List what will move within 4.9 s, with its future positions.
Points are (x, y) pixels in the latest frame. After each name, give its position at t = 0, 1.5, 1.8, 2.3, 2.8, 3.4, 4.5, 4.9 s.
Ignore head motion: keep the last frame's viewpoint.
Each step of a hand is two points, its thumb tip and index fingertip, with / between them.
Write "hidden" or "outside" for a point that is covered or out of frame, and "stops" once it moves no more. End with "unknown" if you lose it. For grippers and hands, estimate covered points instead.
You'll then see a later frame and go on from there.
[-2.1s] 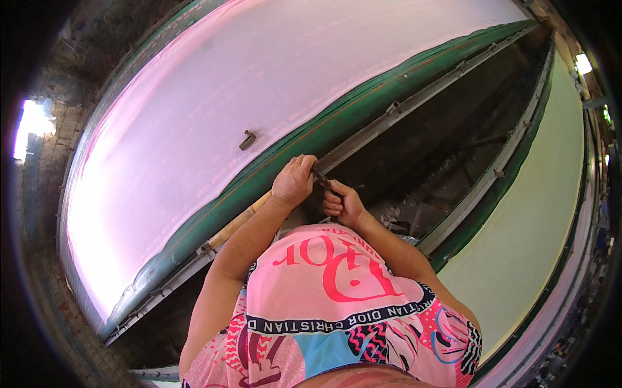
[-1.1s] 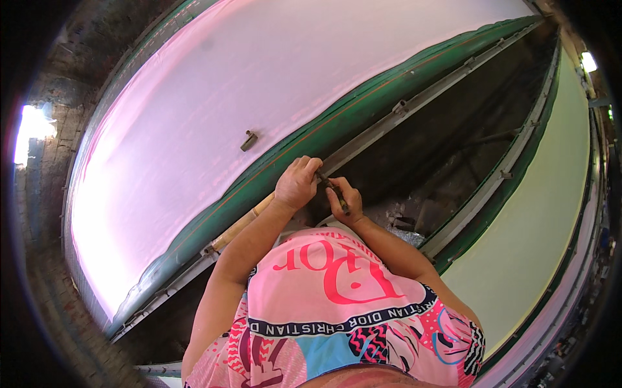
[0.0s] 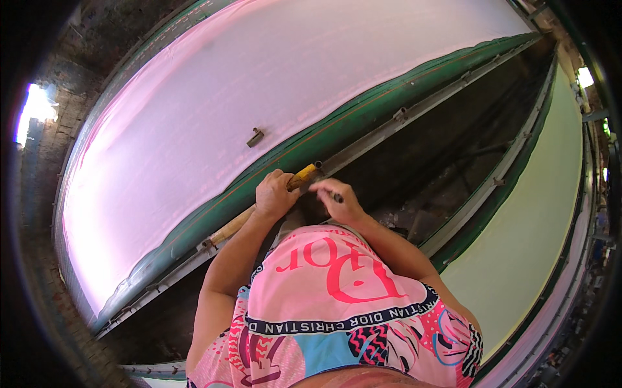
wooden stick with yellow tip: (259, 206) (258, 165) (259, 175) (312, 142) (352, 134) (364, 126) (356, 138) (357, 140)
metal T-shaped socket wrench: (331, 193) (415, 145) (417, 143) (411, 144) (399, 149) (424, 141) (432, 107) (430, 107)
metal tube clamp with bolt: (400, 114) (400, 114) (400, 114) (400, 114) hidden hidden (424, 101) (422, 101)
left hand: (296, 190)/(293, 178) (262, 172)/(260, 159) (287, 163)/(283, 149) (350, 131)/(348, 112) (383, 128)/(383, 122) (399, 126)/(392, 118) (398, 128)/(392, 114) (394, 128)/(386, 116)
right hand: (318, 196)/(311, 193) (406, 142)/(400, 138) (409, 144)/(403, 141) (405, 148)/(400, 142) (397, 155)/(395, 154) (410, 142)/(411, 129) (418, 106)/(422, 99) (416, 106)/(420, 98)

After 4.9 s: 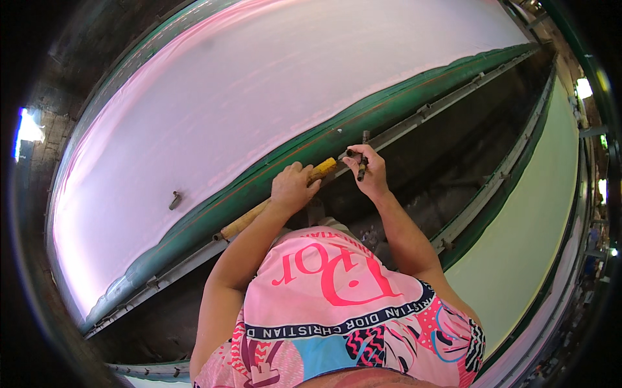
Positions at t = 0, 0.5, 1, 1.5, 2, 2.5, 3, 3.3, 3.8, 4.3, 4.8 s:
wooden stick with yellow tip: (274, 199) (274, 198) (276, 197) (277, 199) (277, 199) (277, 198) (245, 216) (226, 227) stops
metal T-shaped socket wrench: (363, 158) (357, 156) (355, 157) (357, 160) (360, 161) (354, 163) (354, 161) (361, 188) (352, 182) stops
left hand: (318, 182)/(311, 168) (314, 184)/(309, 171) (314, 185)/(308, 170) (313, 188)/(309, 173) (315, 187)/(310, 176) (316, 187)/(309, 178) (335, 173)/(344, 140) (333, 172)/(346, 154) (334, 165)/(343, 155) stops
right hand: (344, 157)/(351, 148) (341, 158)/(347, 149) (341, 159)/(345, 151) (341, 163)/(346, 153) (344, 160)/(349, 150) (342, 164)/(346, 153) (343, 163)/(345, 150) (353, 186)/(356, 168) (351, 184)/(351, 174) (348, 178)/(345, 180) (350, 184)/(352, 176)

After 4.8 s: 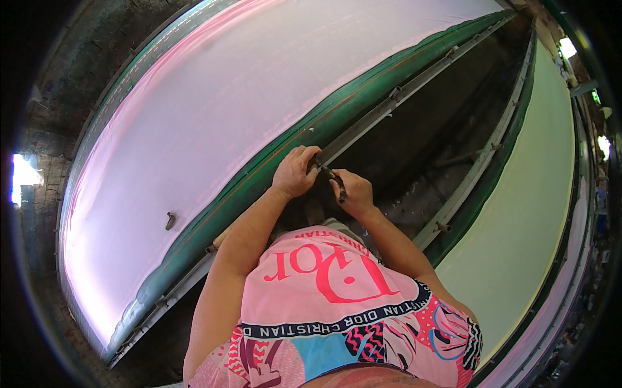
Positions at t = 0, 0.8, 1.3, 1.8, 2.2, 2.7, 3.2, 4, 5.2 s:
wooden stick with yellow tip: (222, 239) hidden hidden hidden (260, 200) (259, 199) (259, 200) (261, 200) (212, 194)
metal T-shaped socket wrench: (335, 179) (333, 183) (332, 182) (330, 177) (349, 176) (326, 174) (319, 179) (342, 173) (366, 159)
left hand: (313, 167)/(319, 152) (313, 168)/(318, 158) (312, 171)/(316, 161) (309, 165)/(314, 155) (293, 182)/(289, 171) (288, 187)/(283, 180) (285, 188)/(283, 180) (286, 191)/(282, 181) (224, 171)/(220, 165)
right hand: (332, 181)/(333, 173) (328, 182)/(332, 177) (327, 183)/(331, 180) (324, 177)/(328, 176) (342, 180)/(344, 165) (319, 183)/(328, 185) (312, 185)/(306, 185) (331, 174)/(327, 170) (355, 152)/(349, 154)

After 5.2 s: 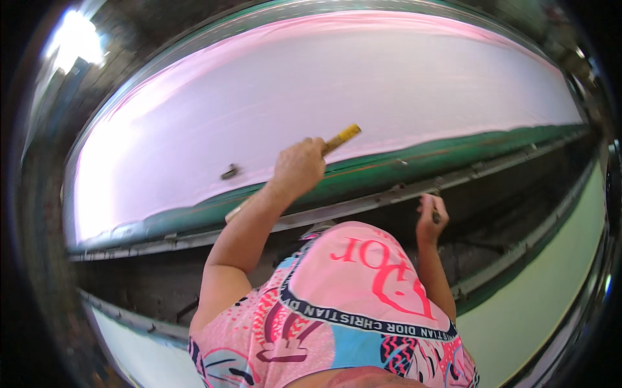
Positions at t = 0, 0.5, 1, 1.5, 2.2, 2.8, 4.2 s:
wooden stick with yellow tip: (292, 172) (215, 191) (248, 151) (419, 122) (411, 120) (399, 148) (405, 184)
metal T-shaped socket wrench: (434, 207) (431, 205) (426, 197) (471, 190) (466, 194) (478, 192) (480, 168)
metal tube clamp with bolt: (229, 173) (231, 176) (254, 156) (429, 121) (424, 118) (405, 119) (405, 119)
left hand: (314, 157)/(312, 150) (231, 182)/(222, 178) (259, 160)/(250, 158) (431, 123)/(425, 120) (427, 123)/(417, 115) (430, 145)/(415, 142) (433, 184)/(429, 170)
right hand: (428, 197)/(422, 196) (420, 202)/(417, 197) (420, 196)/(419, 191) (466, 192)/(462, 188) (460, 195)/(459, 192) (465, 190)/(471, 178) (469, 168)/(471, 157)

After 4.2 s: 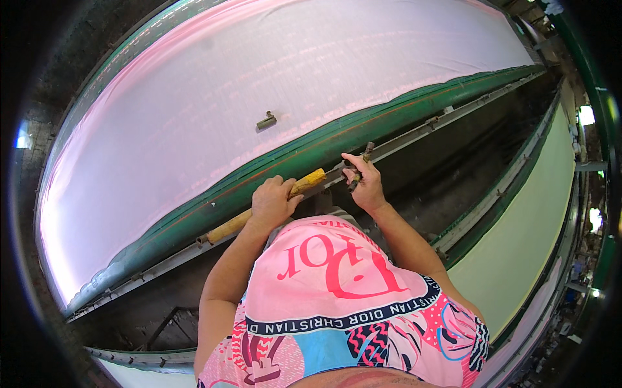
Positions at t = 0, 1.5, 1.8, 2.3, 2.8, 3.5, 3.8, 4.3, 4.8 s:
wooden stick with yellow tip: (264, 206) (262, 204) (260, 205) (259, 203) (255, 204) (225, 221) (220, 225) (240, 213) (252, 209)
metal T-shaped socket wrench: (361, 167) (337, 167) (349, 185) (337, 195) (338, 194) (342, 195) (334, 195) (334, 196) (337, 201)
metal tube clamp with bolt: (347, 164) (326, 174) stops
left hand: (300, 198)/(294, 182) (294, 199)/(291, 177) (320, 182)/(329, 155) (322, 181)/(333, 166) (324, 179)/(329, 165) (319, 179)/(327, 165) (322, 176)/(329, 166) (321, 178)/(328, 168) (322, 182)/(330, 172)
right hand: (345, 170)/(344, 156) (329, 177)/(323, 166) (338, 182)/(347, 154) (337, 199)/(339, 183) (335, 195)/(338, 185) (333, 195)/(332, 193) (329, 195)/(334, 187) (330, 193)/(335, 188) (330, 195)/(326, 201)

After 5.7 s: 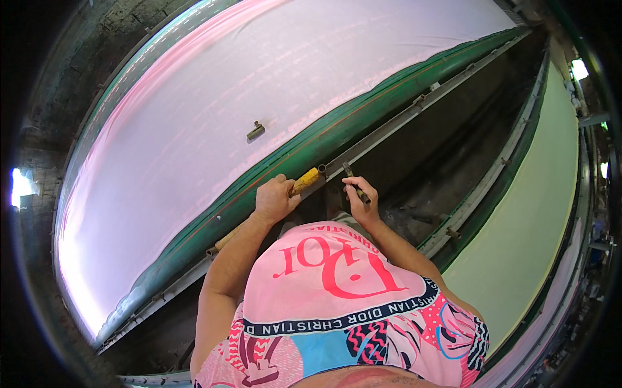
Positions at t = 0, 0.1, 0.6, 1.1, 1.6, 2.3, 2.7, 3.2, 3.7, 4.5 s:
wooden stick with yellow tip: (265, 208) (267, 207) (262, 206) (255, 196) (206, 192) (251, 143) (366, 111) (390, 112) stops
metal T-shaped socket wrench: (356, 184) (348, 189) (332, 185) (364, 152) (295, 132) (353, 140) (418, 140) (413, 135) (413, 130) (430, 120)
left hand: (297, 197)/(292, 189) (298, 197)/(293, 189) (294, 199)/(287, 190) (265, 196)/(263, 180) (217, 198)/(197, 188) (255, 159)/(244, 141) (370, 119)/(365, 106) (399, 118)/(393, 112) (397, 115)/(392, 108) (401, 111)/(396, 102)
right hand: (347, 189)/(345, 181) (338, 195)/(334, 191) (326, 194)/(320, 193) (357, 156)/(351, 154) (303, 142)/(290, 137) (348, 145)/(338, 138) (409, 143)/(404, 140) (409, 136)/(404, 132) (407, 130)/(405, 126) (414, 124)/(416, 110)

